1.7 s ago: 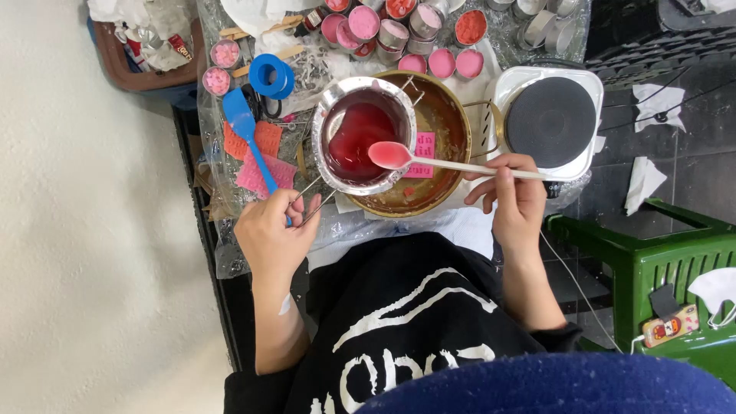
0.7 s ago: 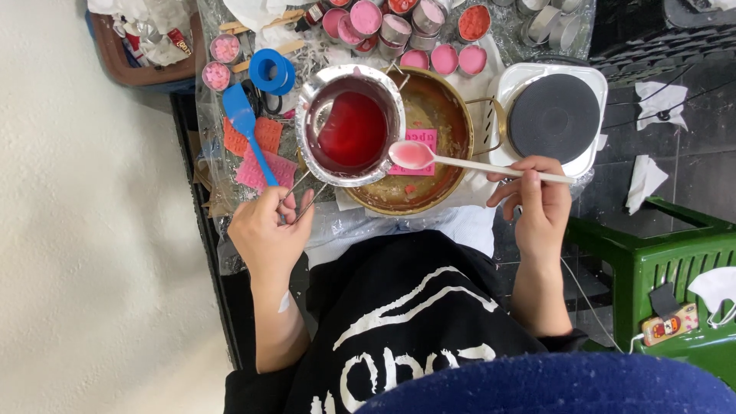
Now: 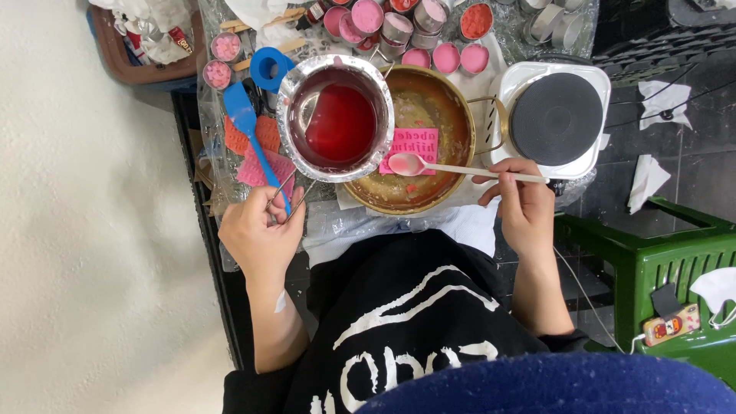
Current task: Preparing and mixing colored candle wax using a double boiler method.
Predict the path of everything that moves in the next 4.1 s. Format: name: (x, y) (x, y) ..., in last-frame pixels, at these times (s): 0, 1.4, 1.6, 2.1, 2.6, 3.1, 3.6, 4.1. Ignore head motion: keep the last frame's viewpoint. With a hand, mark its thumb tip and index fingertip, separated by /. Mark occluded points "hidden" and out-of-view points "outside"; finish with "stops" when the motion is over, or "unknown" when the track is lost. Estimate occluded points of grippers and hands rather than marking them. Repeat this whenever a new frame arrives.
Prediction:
steel wax melting pot with wire handle: (336, 118) (335, 120) (335, 119) (335, 119) (335, 119) (361, 130) (351, 127) (334, 121)
long white plastic spoon: (462, 170) (492, 180) (492, 184) (498, 178) (488, 173) (451, 168) (469, 161) (470, 172)
left hand: (303, 192)/(279, 205) (301, 191)/(278, 203) (301, 192)/(278, 203) (301, 192)/(278, 203) (301, 190)/(278, 203) (317, 196)/(296, 208) (311, 195)/(290, 207) (299, 195)/(276, 205)
right hand: (506, 172)/(496, 169) (526, 190)/(518, 183) (520, 194)/(515, 187) (532, 192)/(525, 186) (517, 185)/(513, 178) (487, 182)/(481, 174) (530, 166)/(517, 163) (505, 182)/(500, 176)

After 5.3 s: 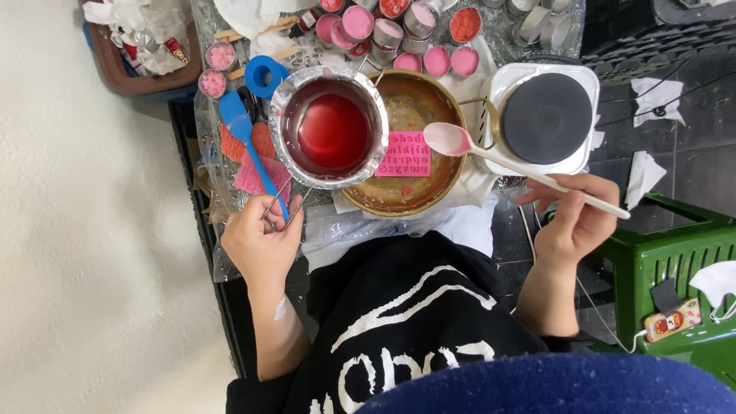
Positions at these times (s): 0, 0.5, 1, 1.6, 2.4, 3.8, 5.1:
steel wax melting pot with wire handle: (329, 128) (343, 129) (367, 124) (473, 99) (580, 96) (592, 100) (595, 100)
long white plastic spoon: (517, 168) (541, 172) (451, 181) (584, 158) (650, 169) (652, 170) (638, 161)
left hand: (301, 200)/(278, 213) (314, 202)/(294, 213) (330, 199)/(309, 207) (396, 172)/(370, 168) (481, 150)/(452, 133) (493, 126)/(487, 83) (322, 166)/(307, 142)
right hand: (577, 189)/(568, 180) (616, 198)/(599, 187) (477, 219)/(481, 218) (660, 212)/(640, 197) (716, 233)/(705, 205) (713, 232)/(704, 206) (704, 237)/(702, 211)

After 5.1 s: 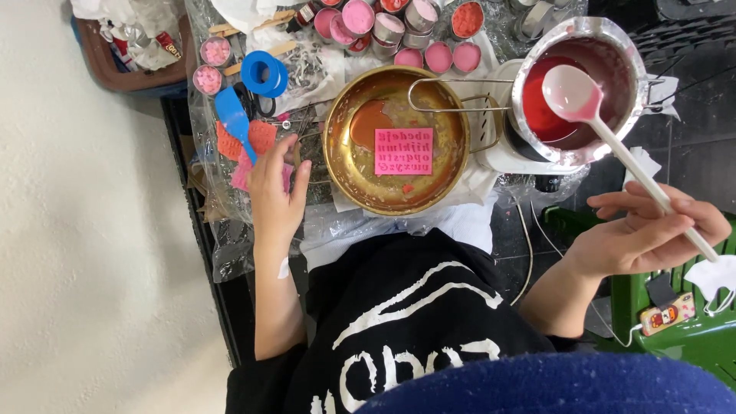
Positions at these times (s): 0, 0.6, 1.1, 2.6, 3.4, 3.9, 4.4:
long white plastic spoon: (623, 154) (620, 158) (615, 158) (612, 154) (622, 166) (656, 168) (645, 164)
small orange wax piece: (407, 187) (407, 187) (407, 187) (407, 187) (482, 143) (547, 105) hidden
left hand: (309, 162)/(292, 138) (312, 160)/(309, 137) (308, 160)/(306, 138) (341, 180)/(327, 156) (400, 197)/(403, 187) (516, 121)/(535, 108) (445, 120)/(489, 77)
right hand: (687, 230)/(685, 204) (685, 226)/(681, 202) (682, 224)/(675, 198) (678, 221)/(672, 192) (689, 236)/(680, 207) (719, 238)/(704, 212) (705, 214)/(690, 197)

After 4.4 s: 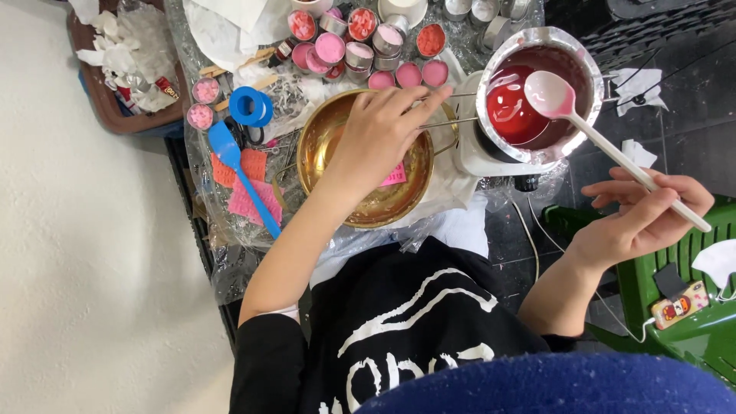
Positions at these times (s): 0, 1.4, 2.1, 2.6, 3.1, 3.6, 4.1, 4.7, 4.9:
long white plastic spoon: (612, 152) (603, 153) (464, 199) (420, 185) (422, 173) (416, 193) (415, 169) (446, 169) (446, 171)
pink silicone alphabet mold: (392, 174) (392, 174) (392, 174) (365, 159) (370, 156) stops
left hand: (416, 130)/(449, 87) (354, 192)/(346, 190) (353, 199)/(343, 190) (348, 188)/(346, 189) (347, 191)/(343, 189) (353, 190)/(346, 186) stops
right hand: (673, 194)/(659, 179) (674, 211)/(657, 191) (508, 221)/(505, 210) (444, 207)/(443, 202) (444, 196)/(444, 191) (440, 208)/(440, 203) (436, 195)/(436, 189) (466, 185)/(469, 184) (474, 180)/(477, 178)

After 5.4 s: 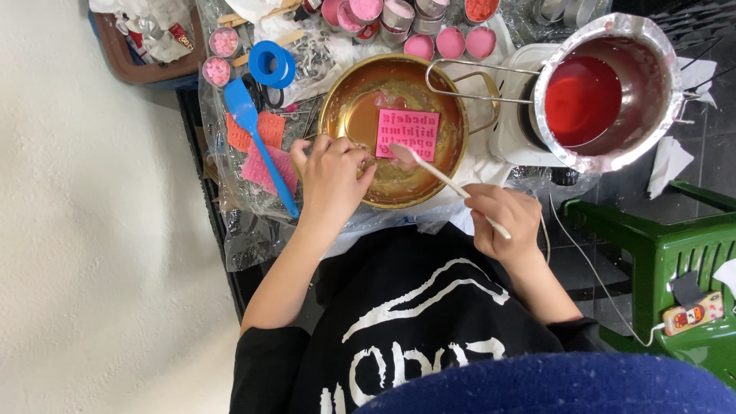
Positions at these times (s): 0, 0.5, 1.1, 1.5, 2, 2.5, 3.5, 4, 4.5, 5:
long white plastic spoon: (446, 181) (436, 188) (446, 177) (450, 178) (462, 160) (445, 156) (482, 161) (477, 155) (480, 162) (484, 181)
pink silicone alphabet mold: (407, 135) (409, 136) (411, 121) stops
left hand: (372, 167)/(366, 161) (373, 168)/(367, 161) (375, 166)/(367, 160) (372, 154)/(370, 152) (363, 151)/(362, 140) (363, 153)/(362, 141) (363, 154)/(361, 142) (364, 154)/(363, 143) (367, 161)/(365, 147) (330, 151)/(309, 125)
right hand: (470, 199)/(475, 195) (461, 214)/(456, 206) (467, 196)/(466, 190) (474, 192)/(475, 192) (483, 179)/(484, 180) (468, 171)/(469, 168) (498, 181)/(503, 180) (489, 181)/(496, 179) (487, 187)/(493, 185) (502, 195)/(507, 194)

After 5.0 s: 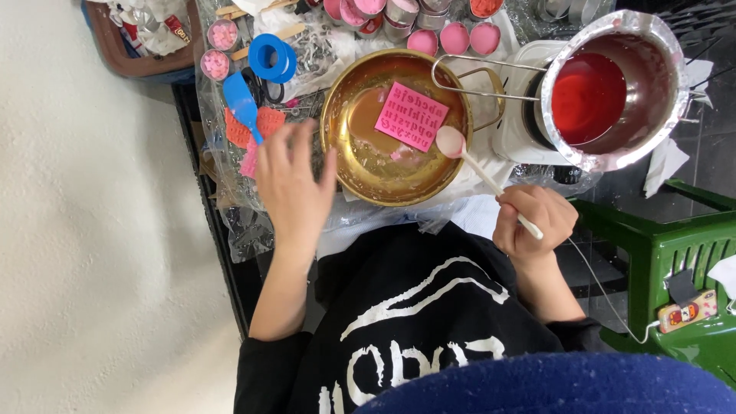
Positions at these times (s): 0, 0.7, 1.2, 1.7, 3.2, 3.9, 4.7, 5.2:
long white plastic spoon: (486, 179) (478, 166) (482, 170) (490, 165) (459, 181) (467, 189) (465, 174) (483, 171)
gold two-handled pot: (397, 128) (398, 138) (400, 138) (399, 138) (355, 152) (372, 141) (390, 141) (388, 140)
pink silicone alphabet mold: (412, 116) (403, 122) (404, 122) (404, 120) (361, 131) (376, 119) (390, 118) (387, 115)
left hand: (331, 148)/(310, 122) (332, 190)/(323, 191) (334, 187)/(329, 200) (332, 185)/(332, 188) (291, 223)/(283, 187) (312, 221)/(302, 180) (341, 219)/(324, 181) (337, 220)/(319, 182)
right hand: (505, 194)/(510, 192) (495, 175)/(502, 176) (509, 176)/(505, 177) (523, 168)/(520, 165) (495, 218)/(501, 207) (503, 201)/(500, 194) (500, 182)/(490, 176) (531, 186)/(522, 177)

